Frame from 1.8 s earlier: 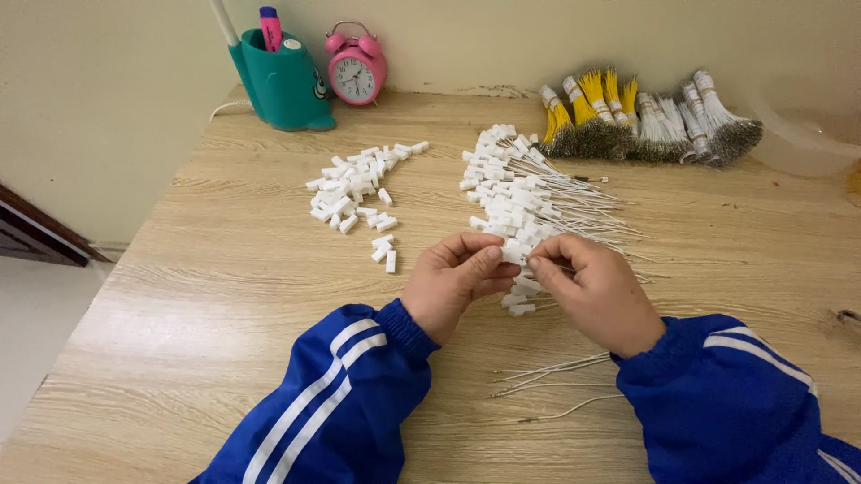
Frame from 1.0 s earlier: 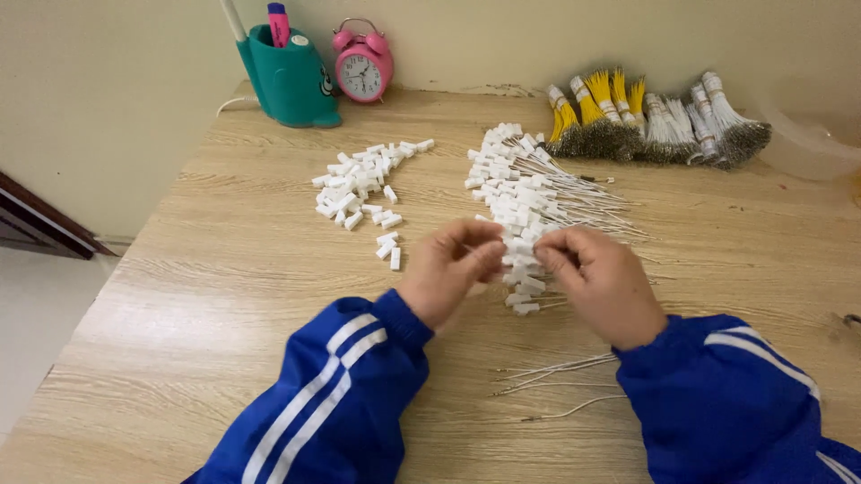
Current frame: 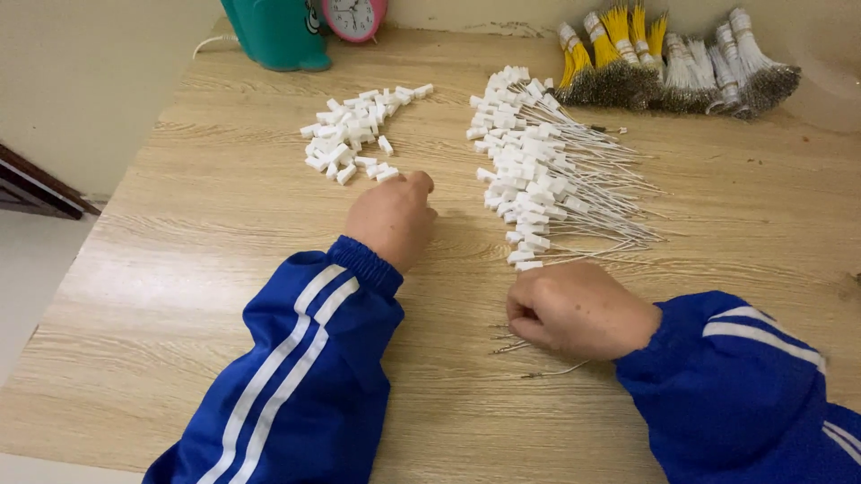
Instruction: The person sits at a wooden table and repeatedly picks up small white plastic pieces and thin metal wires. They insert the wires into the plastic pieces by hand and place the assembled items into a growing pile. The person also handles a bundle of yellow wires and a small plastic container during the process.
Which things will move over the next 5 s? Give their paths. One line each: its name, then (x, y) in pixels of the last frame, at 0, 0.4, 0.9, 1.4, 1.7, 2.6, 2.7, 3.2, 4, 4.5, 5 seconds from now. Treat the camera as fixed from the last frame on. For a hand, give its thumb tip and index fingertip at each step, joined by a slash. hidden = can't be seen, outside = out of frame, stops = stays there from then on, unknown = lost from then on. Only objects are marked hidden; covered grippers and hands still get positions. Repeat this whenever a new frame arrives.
white plastic connector: (455, 216) (484, 218) hidden hidden hidden (505, 217) (507, 209) (512, 206) (509, 207) (518, 214) (511, 206)
thin white wire with metal tip: hidden hidden (559, 246) (560, 223) (561, 222) (569, 222) stops
left hand: (425, 211)/(420, 196) (484, 223)/(493, 216) (512, 238)/(516, 233) (510, 218)/(515, 213) (513, 217)/(516, 214) (500, 205)/(510, 197) (495, 201)/(505, 193) (502, 202)/(499, 193) (504, 211)/(514, 186) (508, 215)/(518, 193) (502, 208)/(512, 187)
right hand: (510, 324)/(530, 320) (525, 283)/(542, 274) (545, 247)/(545, 245) (538, 220)/(529, 229) (538, 220)/(530, 230) (544, 209)/(536, 218) (540, 214)/(534, 223) (546, 213)/(541, 228) (545, 216)/(540, 223) stops

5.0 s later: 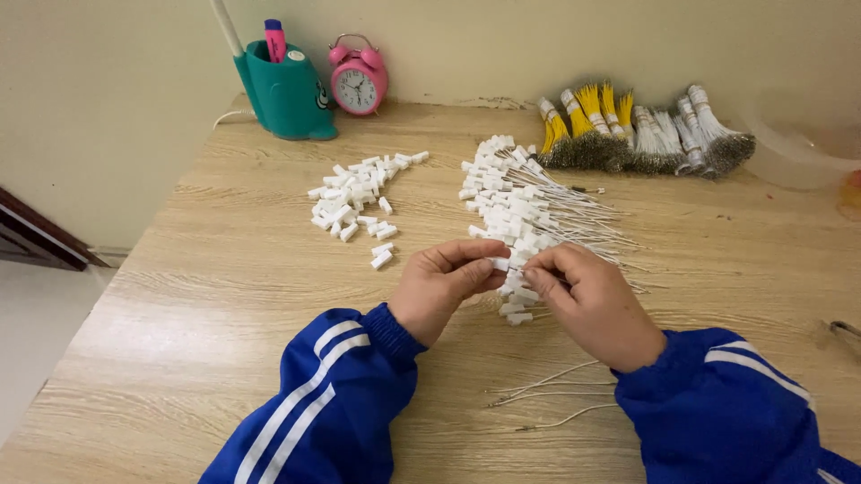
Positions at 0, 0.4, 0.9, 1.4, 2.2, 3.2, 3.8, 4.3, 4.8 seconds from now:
white plastic connector: (499, 263) (508, 271) (511, 274) (524, 267) hidden hidden hidden hidden hidden
white plastic connector: (381, 259) (381, 259) (381, 259) hidden hidden (479, 273) (490, 270) (486, 261) (492, 269)
thin white wire with metal tip: hidden hidden hidden (552, 375) hidden (544, 280) stops
left hand: (492, 264)/(501, 245) (496, 270)/(505, 253) (503, 274)/(509, 255) (384, 260)/(376, 240) (385, 255)/(387, 238) (480, 264)/(489, 256) (484, 270)/(493, 254) (479, 258)/(484, 244) (484, 266)/(490, 250)
right hand: (532, 268)/(529, 274) (527, 272)/(527, 276) (526, 275)/(524, 282) (539, 268)/(536, 256) (522, 380)/(535, 372) (520, 273)/(513, 273) (522, 276)/(519, 281) stops

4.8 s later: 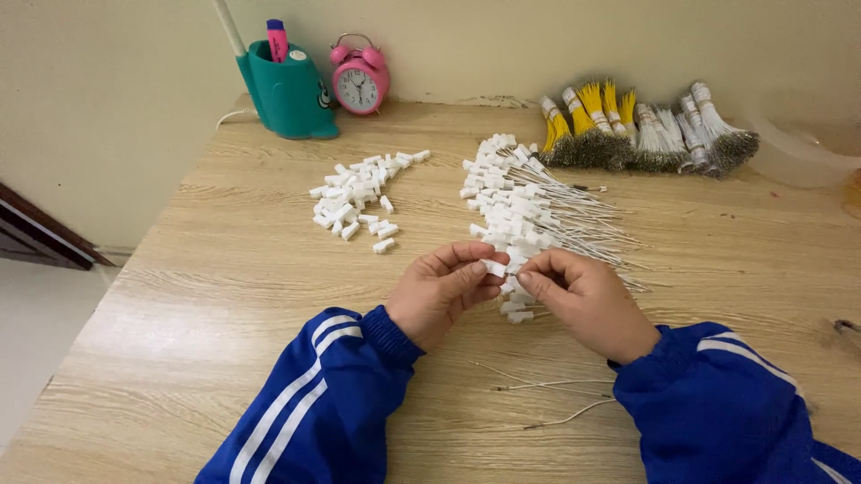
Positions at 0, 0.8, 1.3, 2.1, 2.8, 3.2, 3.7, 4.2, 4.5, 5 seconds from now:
white plastic connector: (494, 268) (505, 274) (505, 273) (526, 250) hidden hidden hidden hidden hidden hidden
thin white wire with metal tip: (550, 278) (550, 281) (552, 285) (568, 256) hidden hidden hidden hidden hidden hidden
thin white wire with metal tip: (541, 384) (541, 384) (541, 384) (541, 384) (541, 384) (490, 362) (507, 309) (544, 284) (554, 272) (542, 283)
left hand: (486, 265)/(492, 249) (500, 276)/(505, 257) (499, 274)/(504, 255) (431, 236)/(426, 213) (380, 249)/(379, 244) (381, 250)/(379, 247) (385, 253)/(380, 237) (389, 247)/(381, 239) (449, 242)/(465, 238) (498, 281)/(500, 271)
right hand: (526, 275)/(523, 283) (523, 277)/(522, 283) (525, 278)/(525, 284) (542, 253)/(544, 253) (508, 370)/(516, 366) (504, 368)/(520, 370) (523, 322)/(521, 317) (526, 290)/(518, 280) (530, 268)/(526, 271) (522, 278)/(516, 290)

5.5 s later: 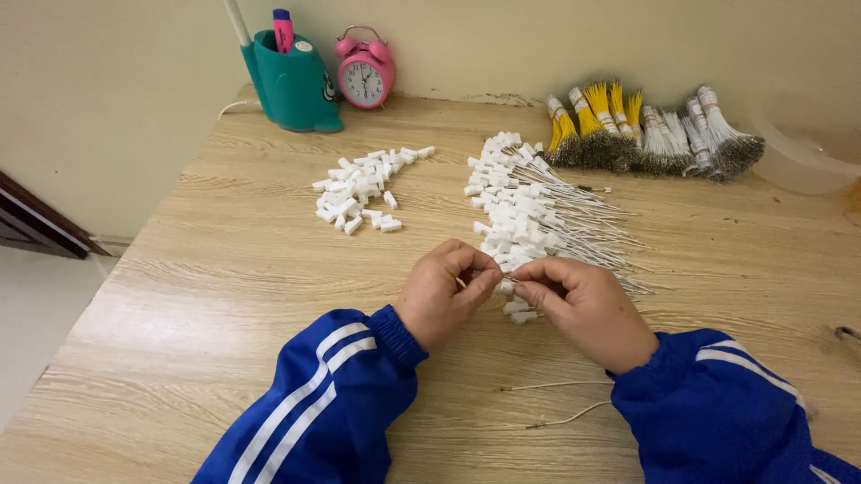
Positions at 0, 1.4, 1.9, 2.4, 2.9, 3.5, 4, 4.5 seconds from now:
white plastic connector: hidden (498, 269) (500, 271) (504, 272) (504, 271) (508, 271) (512, 278) (530, 245)
thin white wire with metal tip: (541, 282) (568, 276) (569, 276) (570, 278) (569, 276) (564, 275) (559, 283) (569, 255)
white plastic connector: (391, 226) (391, 226) (391, 226) (391, 226) (391, 226) (391, 226) (391, 226) (420, 231)
left hand: (492, 274)/(493, 273) (495, 277)/(502, 255) (493, 276)/(503, 259) (495, 274)/(502, 257) (497, 274)/(500, 252) (495, 274)/(492, 254) (499, 280)/(494, 260) (395, 231)/(398, 218)
right hand: (521, 282)/(516, 280) (536, 262)/(533, 268) (540, 266)/(537, 271) (535, 273)/(535, 274) (536, 272)/(534, 271) (538, 273)/(530, 275) (533, 274)/(529, 281) (545, 254)/(544, 242)

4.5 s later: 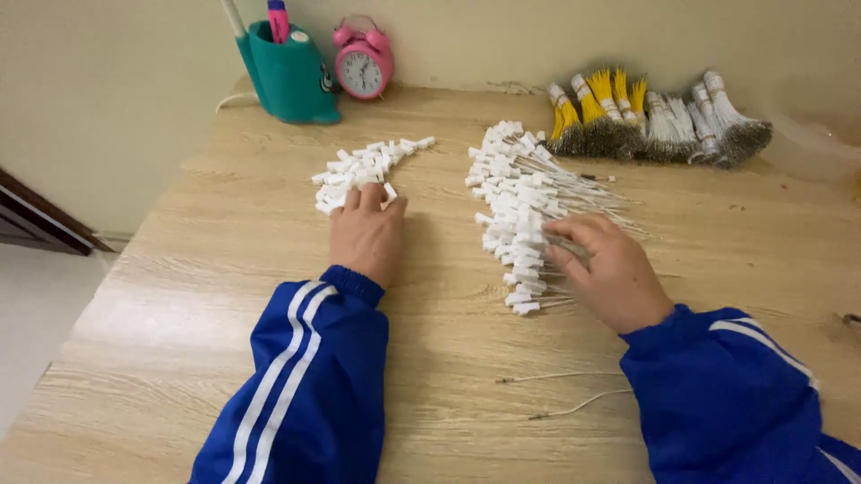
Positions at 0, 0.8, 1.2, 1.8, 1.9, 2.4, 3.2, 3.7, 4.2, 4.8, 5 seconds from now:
white plastic connector: (421, 221) (477, 231) hidden hidden hidden (491, 253) (495, 261) (505, 268) (507, 272) stops
thin white wire with metal tip: (557, 375) (549, 296) (543, 272) (554, 274) (554, 274) (562, 270) (565, 275) stops
left hand: (395, 221)/(398, 208) (467, 234)/(474, 223) (499, 261)/(505, 269) (502, 266)/(506, 271) (504, 266)/(507, 272) (494, 255)/(506, 236) (490, 252)/(499, 240) (499, 263)/(497, 233) (505, 268)/(504, 236) (511, 274)/(508, 247) (511, 271)/(506, 244)
right hand: (548, 243)/(547, 231) (534, 299)/(531, 295) (534, 273)/(525, 265) (530, 273)/(525, 274) (530, 272)/(525, 275) (538, 269)/(531, 270) (536, 270)/(536, 272) (533, 276)/(535, 282) (534, 278)/(534, 286) (525, 277)/(527, 283) (528, 274)/(527, 279)

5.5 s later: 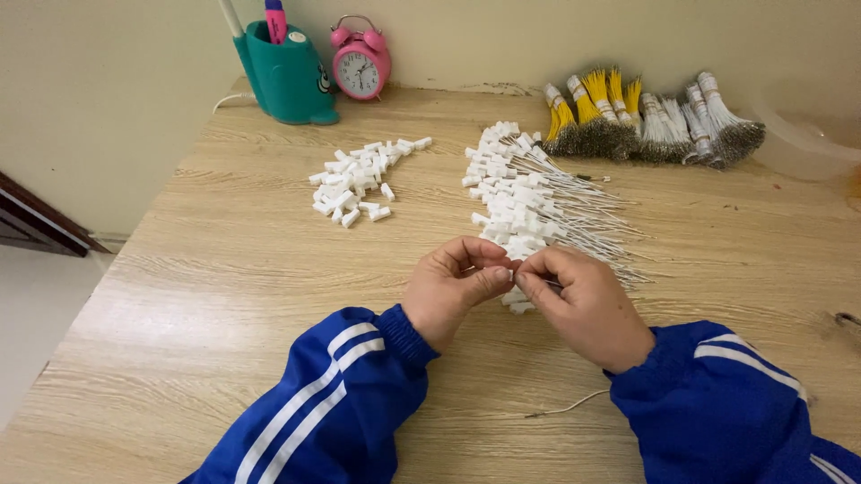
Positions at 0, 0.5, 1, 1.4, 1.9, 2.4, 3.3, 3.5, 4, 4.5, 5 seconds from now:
white plastic connector: (511, 276) (546, 229) hidden hidden hidden hidden hidden hidden hidden hidden hidden
thin white wire with metal tip: (552, 284) (583, 238) hidden hidden hidden hidden hidden hidden hidden hidden hidden
white plastic connector: (379, 212) hidden hidden hidden hidden hidden hidden (485, 249) (496, 258) (497, 264) (497, 270)
thin white wire with metal tip: (573, 406) (573, 406) (540, 410) (545, 347) (551, 261) (534, 263) (554, 256) (562, 250) (559, 259) (561, 264) (557, 270)
left hand: (509, 272)/(502, 252) (397, 210)/(402, 187) (377, 235)/(382, 225) (403, 217)/(400, 216) (495, 252)/(500, 257) (497, 259)/(498, 266) (480, 249)/(499, 239) (485, 259)/(493, 222) (507, 276)/(505, 248) (511, 281)/(502, 254) (507, 283)/(505, 259)
right hand: (522, 275)/(520, 280) (561, 239)/(560, 228) (559, 409)/(559, 408) (539, 353)/(547, 351) (532, 260)/(540, 261) (519, 267)/(520, 264) (531, 257)/(525, 258) (535, 248)/(529, 249) (530, 257)/(529, 263) (530, 269)/(530, 275) (524, 269)/(528, 272)

